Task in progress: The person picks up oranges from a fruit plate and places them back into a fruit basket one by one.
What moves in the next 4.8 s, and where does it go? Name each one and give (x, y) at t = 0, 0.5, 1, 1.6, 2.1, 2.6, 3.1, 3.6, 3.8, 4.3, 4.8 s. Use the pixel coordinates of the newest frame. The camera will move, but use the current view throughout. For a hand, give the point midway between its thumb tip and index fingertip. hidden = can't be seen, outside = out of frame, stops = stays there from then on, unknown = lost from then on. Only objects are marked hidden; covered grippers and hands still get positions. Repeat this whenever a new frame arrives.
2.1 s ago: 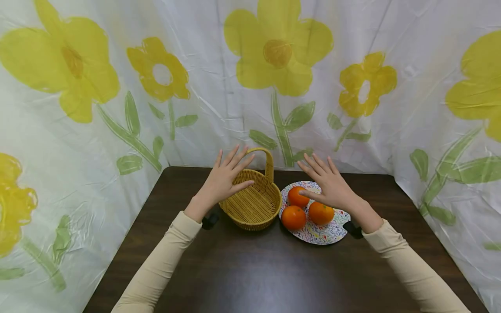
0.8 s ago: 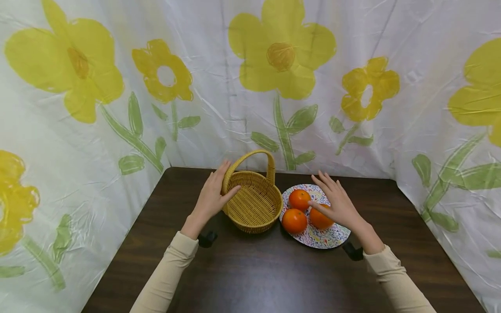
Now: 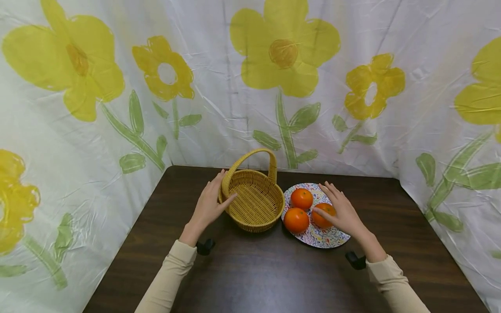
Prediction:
orange: (324, 216) (324, 216) (324, 216) (324, 216) (324, 216) (324, 216) (324, 215) (324, 213) (323, 210) (321, 204) (318, 201)
left hand: (228, 183) (226, 190) (225, 197) (225, 202) stops
right hand: (314, 197) (316, 202) (318, 205) (320, 209) (320, 212) (319, 212) (319, 212) (319, 209) (318, 206) (316, 201) (312, 198)

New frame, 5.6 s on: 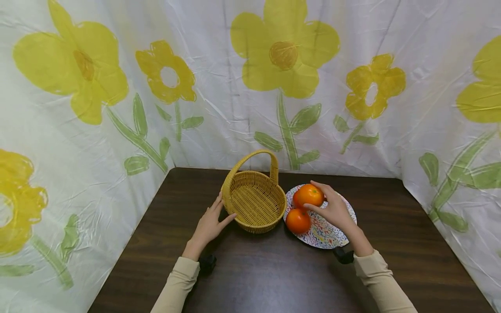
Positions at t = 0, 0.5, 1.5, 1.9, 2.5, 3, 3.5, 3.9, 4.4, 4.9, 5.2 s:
orange: (311, 197) (303, 195) (289, 197) (283, 197) (277, 195) (273, 195) (269, 194) (267, 192) (264, 193) stops
right hand: (305, 194) (297, 193) (282, 193) (276, 195) (269, 192) (266, 192) (261, 191) (259, 190) (257, 192) stops

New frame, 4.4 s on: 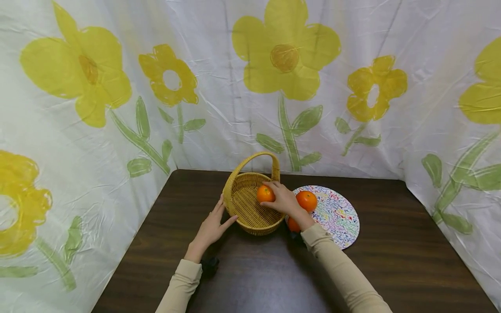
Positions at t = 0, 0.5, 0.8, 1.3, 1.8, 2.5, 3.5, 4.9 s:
right hand: (259, 193) (256, 194) (256, 193) (256, 193) (256, 194) (258, 195) (264, 196) (271, 201)

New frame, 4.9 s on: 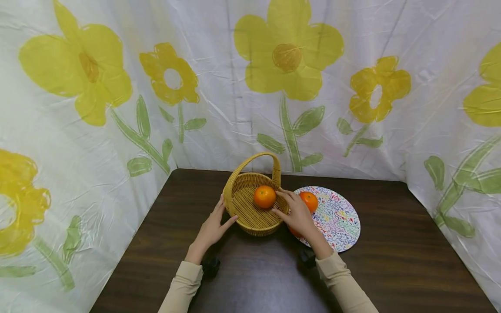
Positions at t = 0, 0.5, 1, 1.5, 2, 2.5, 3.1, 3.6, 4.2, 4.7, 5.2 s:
orange: (297, 228) (297, 228) (297, 228) (297, 228) (297, 228) (297, 228) (297, 228) (300, 224) (301, 223) (301, 219) (299, 214)
right hand: (271, 202) (274, 204) (280, 206) (286, 208) (292, 211) (295, 214) (295, 217) (294, 218) (295, 218) (295, 214) (293, 208)

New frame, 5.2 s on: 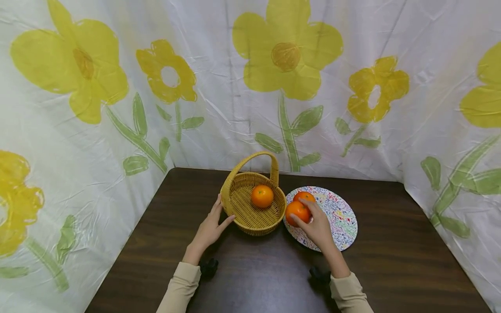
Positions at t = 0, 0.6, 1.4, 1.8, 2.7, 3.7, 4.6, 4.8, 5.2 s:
orange: (297, 214) (295, 210) (285, 203) (278, 203) (265, 204) (255, 209) (247, 211) stops
right hand: (291, 208) (288, 204) (277, 197) (269, 197) (257, 199) (245, 204) (238, 207) stops

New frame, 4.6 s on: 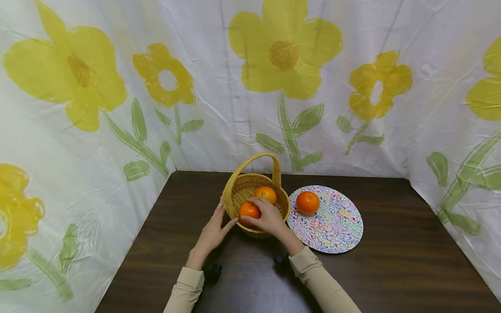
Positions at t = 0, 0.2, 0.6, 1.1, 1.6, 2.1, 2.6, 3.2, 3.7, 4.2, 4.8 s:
right hand: (241, 209) (240, 209) (237, 209) (236, 209) (237, 208) (237, 208) (238, 207) (243, 206) (251, 205) (261, 203) (273, 202)

